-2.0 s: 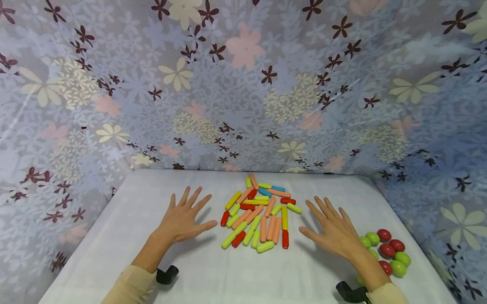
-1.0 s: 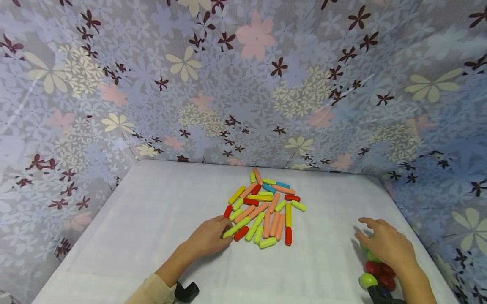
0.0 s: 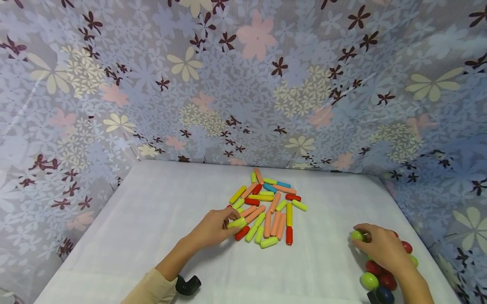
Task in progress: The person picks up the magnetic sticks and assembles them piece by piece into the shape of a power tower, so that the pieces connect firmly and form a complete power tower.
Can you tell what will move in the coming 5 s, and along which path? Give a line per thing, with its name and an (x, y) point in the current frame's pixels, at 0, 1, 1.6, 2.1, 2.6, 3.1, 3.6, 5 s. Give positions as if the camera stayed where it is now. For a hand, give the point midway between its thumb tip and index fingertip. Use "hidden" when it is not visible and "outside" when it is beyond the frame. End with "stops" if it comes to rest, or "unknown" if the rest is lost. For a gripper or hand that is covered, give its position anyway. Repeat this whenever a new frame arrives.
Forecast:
short lime green magnetic stick: (237, 224) (263, 264) (259, 252) (262, 252) (263, 249) (263, 253) (265, 259) (254, 263)
green magnetic ball: (357, 236) (278, 263) (270, 258) (260, 254) (250, 250) (250, 253) (251, 258) (245, 276)
red magnetic ball: (374, 267) (374, 267) (374, 267) (368, 263) (364, 259) (335, 247) (281, 262) (263, 244)
left hand: (247, 223) (276, 264) (269, 253) (274, 251) (272, 248) (272, 251) (274, 259) (273, 243)
right hand: (355, 235) (281, 262) (313, 242) unknown

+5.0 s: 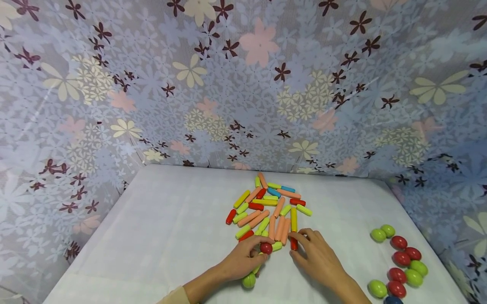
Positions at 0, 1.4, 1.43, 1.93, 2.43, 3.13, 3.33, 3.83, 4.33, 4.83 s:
short lime green magnetic stick: (257, 268) (265, 278) (265, 278) (261, 285) (261, 285) (260, 285) (261, 284) (261, 284) (259, 285) (257, 286)
green magnetic ball: (248, 280) (263, 295) (263, 295) (263, 300) (265, 299) stops
red magnetic ball: (266, 248) (265, 254) (265, 254) (260, 259) (257, 259) (255, 261) (254, 260) (254, 260) hidden hidden
short lime green magnetic stick: (276, 246) (283, 257) (283, 258) (277, 263) (272, 260) (269, 260) (269, 258) (268, 257) (264, 257) (263, 259)
red magnetic ball: (399, 242) (399, 242) (399, 242) (399, 242) (399, 242) (396, 243) (392, 243) (324, 243) (279, 256) (277, 252)
left hand: (277, 248) (278, 254) (278, 254) (279, 260) (279, 261) (279, 259) (280, 257) stops
right hand: (294, 243) (284, 258) (284, 258) (281, 263) (315, 237) (393, 242) (393, 245) (325, 241) (281, 254) (282, 246)

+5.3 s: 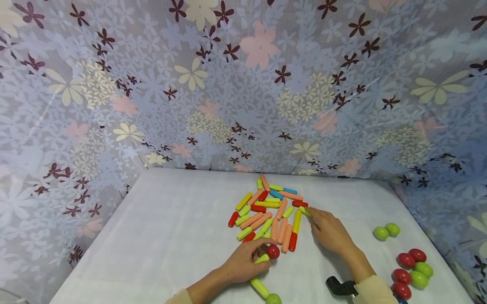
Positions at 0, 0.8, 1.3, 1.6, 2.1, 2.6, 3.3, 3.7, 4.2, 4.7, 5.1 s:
short lime green magnetic stick: (259, 288) (259, 287) (258, 286) (258, 286) (264, 282) (270, 277) (277, 277) (275, 277) (274, 271) (271, 274) (271, 274)
green magnetic ball: (273, 300) (274, 297) (274, 296) (274, 296) (280, 278) (281, 266) (284, 260) (282, 258) (272, 251) (269, 253) (269, 253)
red magnetic ball: hidden hidden hidden (243, 280) (247, 285) (255, 290) (269, 296) (267, 295) (275, 292) stops
short lime green magnetic stick: (263, 258) (259, 256) (258, 256) (254, 254) (251, 269) (255, 273) (260, 279) (260, 280) (259, 281) (258, 285) (258, 285)
red magnetic ball: (273, 252) (268, 250) (266, 248) (260, 246) (255, 245) (253, 248) (253, 256) (253, 257) (248, 268) (242, 280) (242, 280)
short lime green magnetic stick: (305, 211) (295, 255) (275, 261) (274, 258) (271, 254) (270, 255) (268, 258) (266, 259) (262, 258) hidden hidden
left hand: (279, 252) (278, 249) (279, 251) (275, 247) (272, 242) (273, 251) (276, 256) (277, 257) (280, 251) stops
right hand: (313, 215) (296, 250) (281, 257) (288, 278) (288, 281) (288, 266) (289, 260) (287, 257) (284, 252) (296, 232) (299, 222)

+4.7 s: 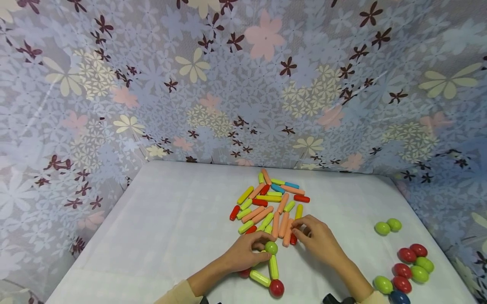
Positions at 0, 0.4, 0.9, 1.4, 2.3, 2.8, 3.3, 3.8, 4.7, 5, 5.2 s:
short red magnetic stick: (294, 238) (294, 238) (304, 247) (306, 250) (272, 245) (272, 246) (271, 247) (269, 243) (268, 240) stops
long yellow magnetic stick: (299, 212) (300, 213) (295, 217) (293, 221) stops
short lime green magnetic stick: (289, 206) (289, 206) (289, 206) (289, 206) (289, 206) (289, 206) (289, 206) (294, 212) (281, 271) (279, 271) (277, 273)
right hand: (297, 227) (301, 217) (300, 219) (309, 227) (274, 247) (279, 245) (295, 219) (304, 213) (285, 269) (283, 271) (280, 276)

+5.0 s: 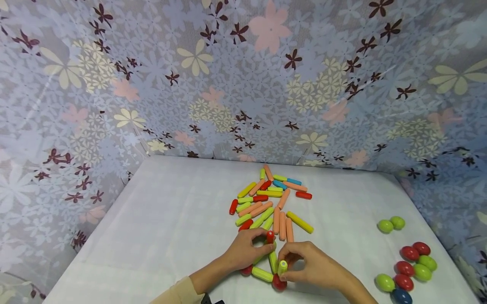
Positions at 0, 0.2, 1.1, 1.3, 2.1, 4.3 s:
short red magnetic stick: (304, 195) (304, 195) (305, 199) (309, 203) (261, 253) (249, 262)
green magnetic ball: (385, 225) (385, 225) (385, 225) (385, 225) (385, 225) (373, 224)
right hand: (285, 268) (282, 273) (306, 199) (314, 203) (267, 250) (377, 225)

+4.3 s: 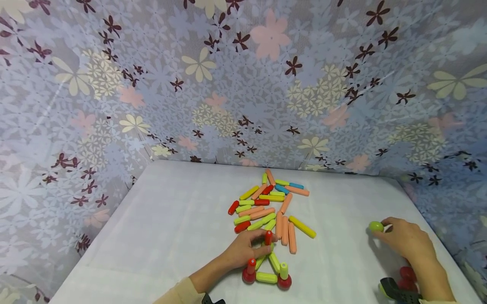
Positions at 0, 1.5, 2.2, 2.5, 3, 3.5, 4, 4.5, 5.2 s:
green magnetic ball: (376, 228) (271, 231) stops
green magnetic ball: hidden hidden (353, 215) (294, 238) (281, 262) (285, 262) stops
red magnetic ball: (425, 253) (425, 253) (425, 253) (425, 253) (425, 253) (425, 253) (425, 253) (415, 241) (283, 242)
right hand: (380, 229) (369, 207) (349, 213) (296, 236) (285, 264) (331, 232) (421, 245) (412, 237) (285, 240)

